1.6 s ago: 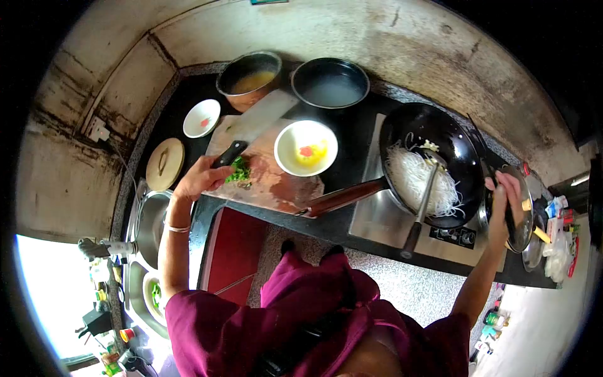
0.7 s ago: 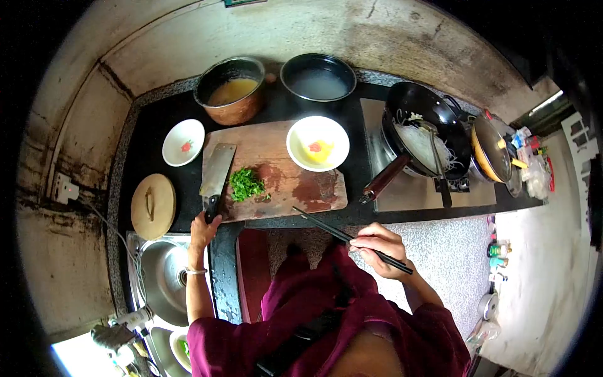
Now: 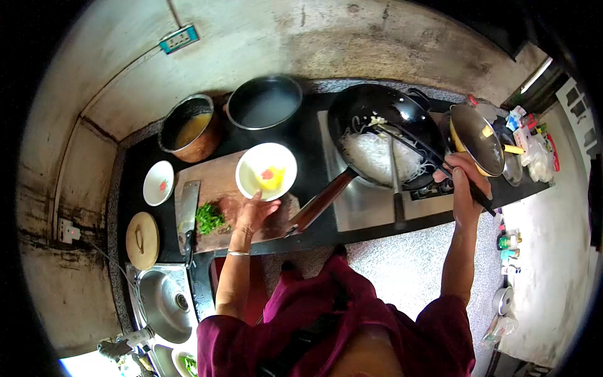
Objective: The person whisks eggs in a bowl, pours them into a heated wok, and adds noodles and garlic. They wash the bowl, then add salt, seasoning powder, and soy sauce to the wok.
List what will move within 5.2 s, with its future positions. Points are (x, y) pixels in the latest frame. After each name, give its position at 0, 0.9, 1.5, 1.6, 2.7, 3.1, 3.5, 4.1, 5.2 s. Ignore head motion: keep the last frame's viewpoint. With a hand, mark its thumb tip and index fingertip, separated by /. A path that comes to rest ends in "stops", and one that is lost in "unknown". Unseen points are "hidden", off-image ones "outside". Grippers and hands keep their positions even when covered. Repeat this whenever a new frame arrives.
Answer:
pair of black chopsticks: (441, 166) (447, 104) (416, 93) (421, 94) (434, 103) (429, 108) (431, 109) (429, 119) (424, 118)
large white bowl with red flower pattern: (266, 172) (304, 100) (374, 78) (379, 80) (393, 84) stops
left hand: (259, 190)/(267, 190) (279, 105)/(282, 108) (354, 66)/(367, 51) (360, 67)/(373, 50) (369, 75)/(390, 58) (369, 78)/(390, 61) (364, 80)/(385, 61) stops
right hand: (461, 167)/(453, 158) (458, 101)/(451, 99) (418, 87)/(413, 87) (422, 89)/(418, 89) (428, 105)/(428, 101) (425, 110)/(427, 104) (426, 110)/(428, 105) (423, 118)/(424, 115) (421, 125)/(424, 125)

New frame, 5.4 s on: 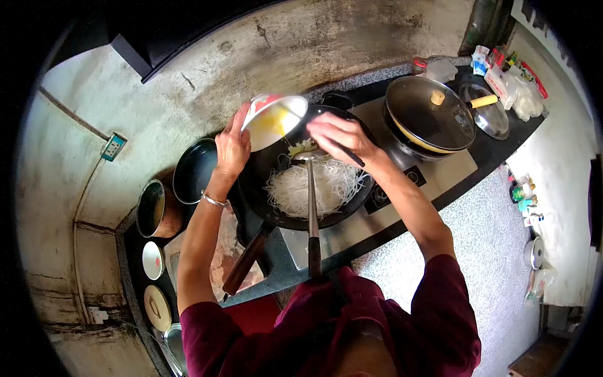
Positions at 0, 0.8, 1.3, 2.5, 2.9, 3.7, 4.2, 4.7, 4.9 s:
pair of black chopsticks: (325, 139) (320, 151) (320, 146) (333, 133) (322, 151) (317, 156) (314, 140) (321, 144) (310, 161)
right hand: (313, 141)/(308, 135) (313, 150)/(311, 146) (318, 151)/(320, 149) (329, 145)/(328, 141) (321, 155)/(323, 151) (313, 162)/(316, 159) (309, 152)/(313, 151) (314, 153)/(311, 148) (309, 164)/(309, 159)

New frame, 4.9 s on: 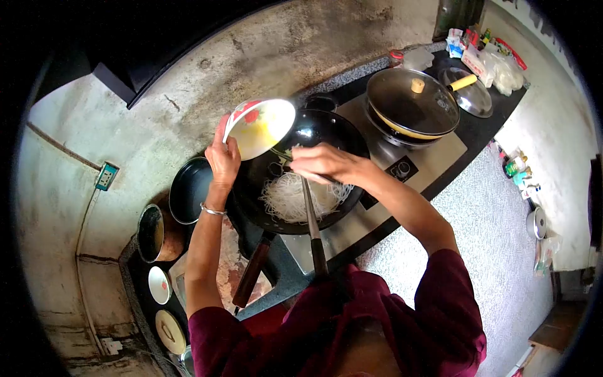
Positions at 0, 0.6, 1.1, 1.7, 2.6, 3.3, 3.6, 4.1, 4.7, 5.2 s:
pair of black chopsticks: (301, 165) (309, 156) (308, 169) (299, 165) (290, 153) (309, 165) (313, 157) (317, 129) (325, 124) (324, 145)
left hand: (227, 138)/(225, 116) (228, 138)/(224, 114) (226, 142)/(222, 119) (222, 146)/(217, 123) (220, 146)/(215, 123) (230, 138)/(227, 115) (231, 134)/(228, 111) (238, 135)/(233, 113) (242, 140)/(237, 118) (231, 147)/(221, 128)
right hand: (300, 167)/(300, 163) (306, 160)/(307, 159) (301, 170)/(302, 166) (299, 173)/(292, 169) (287, 160)/(281, 154) (299, 160)/(293, 156) (303, 153)/(301, 152) (312, 135)/(307, 130) (317, 129)/(314, 125) (315, 145)/(311, 142)

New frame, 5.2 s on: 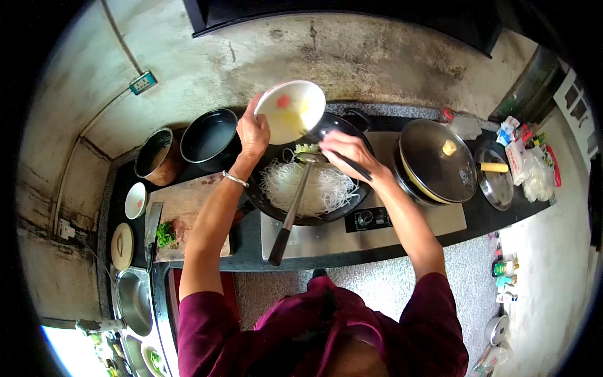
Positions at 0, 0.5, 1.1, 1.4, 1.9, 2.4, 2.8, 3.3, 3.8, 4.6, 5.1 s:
pair of black chopsticks: (336, 154) (309, 143) (346, 138) (282, 183) (147, 307) (129, 304) (129, 287) (138, 308) (151, 311) stops
large white bowl with red flower pattern: (289, 111) (272, 116) (255, 131) (230, 147) (150, 273) (142, 312) (151, 304) (161, 304) (160, 301) (145, 305) (145, 305)
left hand: (260, 115)/(260, 95) (242, 128)/(237, 107) (236, 153)/(234, 137) (211, 180)/(209, 160) (143, 306)/(139, 291) (141, 325)/(142, 320) (144, 314)/(147, 312) (153, 316)/(155, 321) (154, 316)/(151, 319) (132, 307)/(128, 299) (192, 254)/(184, 223)
right hand: (329, 149)/(327, 145) (298, 142)/(299, 145) (321, 129)/(316, 123) (255, 183)/(240, 183) (140, 311)/(133, 311) (124, 304)/(126, 304) (126, 286)/(127, 288) (140, 309)/(138, 310) (155, 316)/(153, 313) (140, 308)/(136, 304) (290, 247)/(268, 231)

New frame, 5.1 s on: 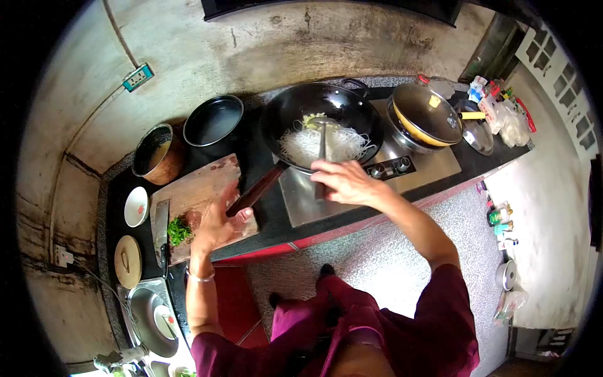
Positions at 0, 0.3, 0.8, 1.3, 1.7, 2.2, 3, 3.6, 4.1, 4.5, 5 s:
metal spatula with dark handle: (322, 156) (369, 118) (346, 94) (375, 86) (347, 97) (385, 92) (367, 121) (367, 133) (373, 163) (360, 161) (352, 140)
pile of white noodles: (322, 145) (322, 145) (322, 145) (322, 145) (322, 145) (322, 145) (326, 137) (331, 135) (333, 136) (329, 133) (327, 129)
left hand: (241, 213)/(226, 185) (262, 201)/(259, 188) (255, 205)/(258, 187) (259, 204)/(261, 187) (260, 205)/(261, 189) (260, 205)/(261, 192) (261, 207)/(263, 192) (262, 205)/(263, 191) (263, 204)/(262, 196) (261, 205)/(262, 194) (257, 205)/(258, 189)
right hand: (338, 188)/(317, 174) (373, 119)/(370, 116) (366, 75)/(359, 77) (382, 65)/(378, 69) (373, 77)/(367, 80) (389, 62)/(388, 71) (394, 112)/(393, 118) (386, 149)/(392, 147) (402, 184)/(405, 178) (391, 184)/(388, 179) (371, 168)/(375, 164)

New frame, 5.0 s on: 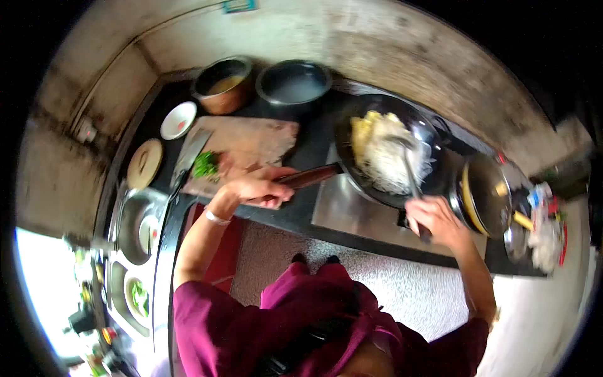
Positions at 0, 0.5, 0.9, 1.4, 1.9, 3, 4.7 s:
metal spatula with dark handle: (413, 184) (398, 189) (419, 188) (443, 208) (465, 201) (443, 192) (432, 152)
black wok with wooden handle: (390, 151) (375, 149) (394, 150) (399, 153) (399, 154) (399, 150) hidden
pile of white noodles: (396, 158) (380, 159) (391, 161) (398, 168) (410, 172) (401, 169) (397, 169)
left hand: (291, 195)/(301, 178) (274, 168)/(296, 175) (270, 161)/(299, 173) (276, 159)/(306, 169) (271, 162)/(303, 168) (285, 172)/(303, 165) unknown
right hand: (414, 226)/(419, 226) (401, 232)/(406, 229) (422, 232)/(430, 229) (447, 239)/(450, 241) (471, 224)/(473, 225) (453, 233)/(457, 231) (446, 168)/(443, 167)

